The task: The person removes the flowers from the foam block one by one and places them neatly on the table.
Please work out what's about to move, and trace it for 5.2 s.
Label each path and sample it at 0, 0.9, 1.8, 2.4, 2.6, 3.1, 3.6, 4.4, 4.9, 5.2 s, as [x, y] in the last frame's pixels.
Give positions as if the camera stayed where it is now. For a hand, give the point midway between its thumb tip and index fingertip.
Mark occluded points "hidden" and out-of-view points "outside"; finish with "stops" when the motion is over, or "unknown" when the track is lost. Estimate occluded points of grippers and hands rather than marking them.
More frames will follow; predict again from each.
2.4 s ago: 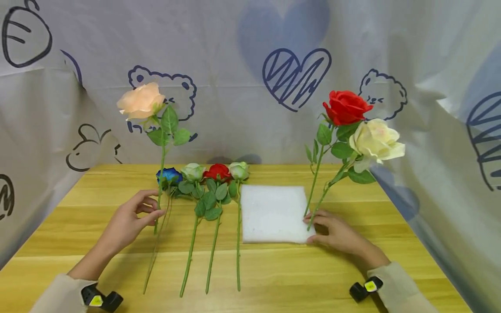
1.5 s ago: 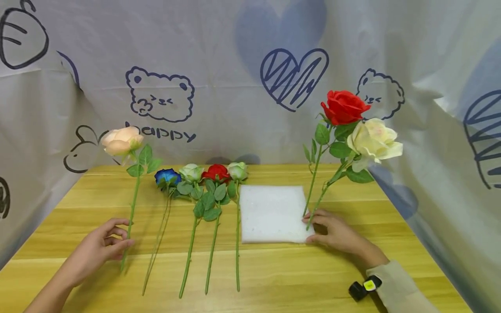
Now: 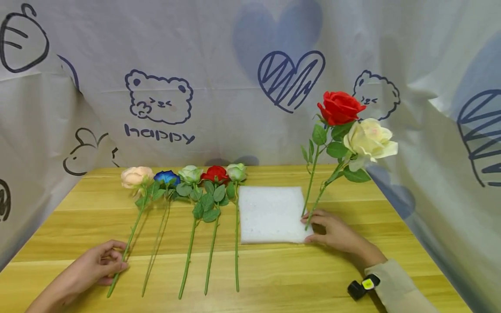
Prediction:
left hand: [133, 251] [137, 249] [147, 236] [174, 225] [184, 221] [209, 215] [230, 207] [259, 200] [271, 198] [279, 197]

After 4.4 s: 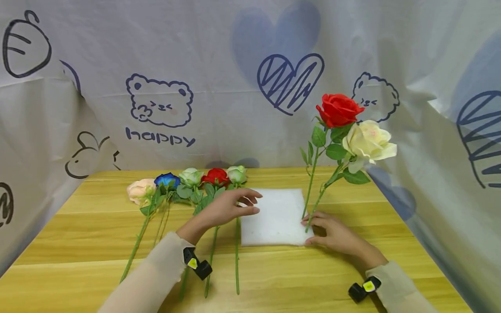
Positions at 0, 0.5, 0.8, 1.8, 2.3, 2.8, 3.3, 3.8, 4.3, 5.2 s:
large red rose: [318, 151] [318, 151] [318, 151] [318, 151] [318, 151] [318, 150] [319, 150] [320, 151] [317, 148] [298, 133]
left hand: [259, 202] [272, 200] [279, 199] [298, 199] [302, 202] [305, 203] [305, 202] [306, 202] [305, 200] [296, 189]

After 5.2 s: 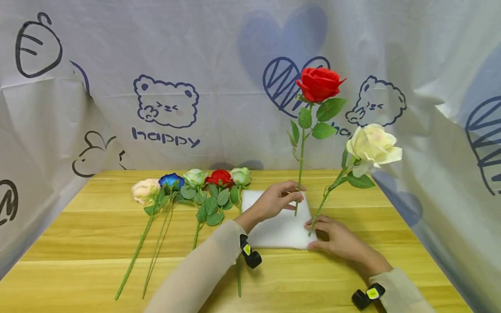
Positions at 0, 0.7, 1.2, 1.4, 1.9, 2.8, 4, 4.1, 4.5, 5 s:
large red rose: [303, 135] [287, 136] [277, 138] [270, 138] [253, 141] [208, 145] [149, 158] [148, 160] [134, 168] [120, 181]
left hand: [300, 191] [283, 193] [269, 195] [263, 196] [242, 199] [201, 202] [149, 216] [146, 216] [133, 221] [119, 230]

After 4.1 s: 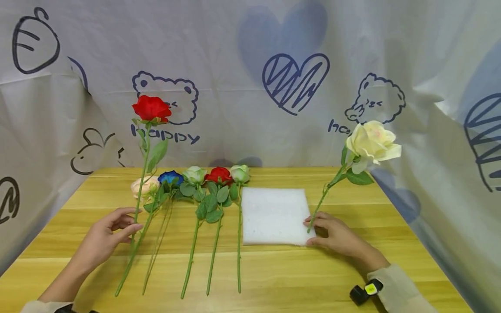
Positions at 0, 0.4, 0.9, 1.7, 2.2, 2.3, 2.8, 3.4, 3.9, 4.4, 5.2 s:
large red rose: [146, 157] [133, 165] [118, 179] [108, 202] [112, 215] [113, 216] [120, 219] stops
left hand: [145, 214] [133, 218] [118, 227] [100, 244] [101, 250] [102, 249] [105, 251] [103, 251] [101, 244] [117, 235] [156, 219]

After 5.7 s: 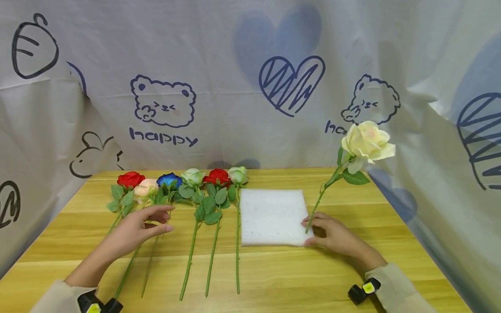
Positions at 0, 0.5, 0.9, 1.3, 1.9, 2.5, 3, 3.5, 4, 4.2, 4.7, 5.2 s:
left hand: [177, 213] [201, 211] [216, 209] [235, 209] [257, 214] [275, 216] [288, 215] [298, 211] [306, 211] [308, 212] stops

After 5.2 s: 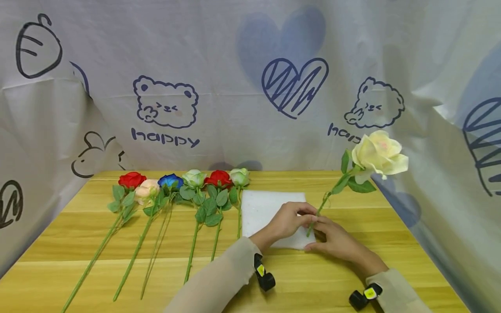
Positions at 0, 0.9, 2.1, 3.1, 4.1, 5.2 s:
cream white rose: [348, 177] [332, 155] [269, 155] [224, 155] [178, 168] [120, 185]
left hand: [313, 213] [308, 201] [262, 196] [224, 198] [177, 205] [127, 217]

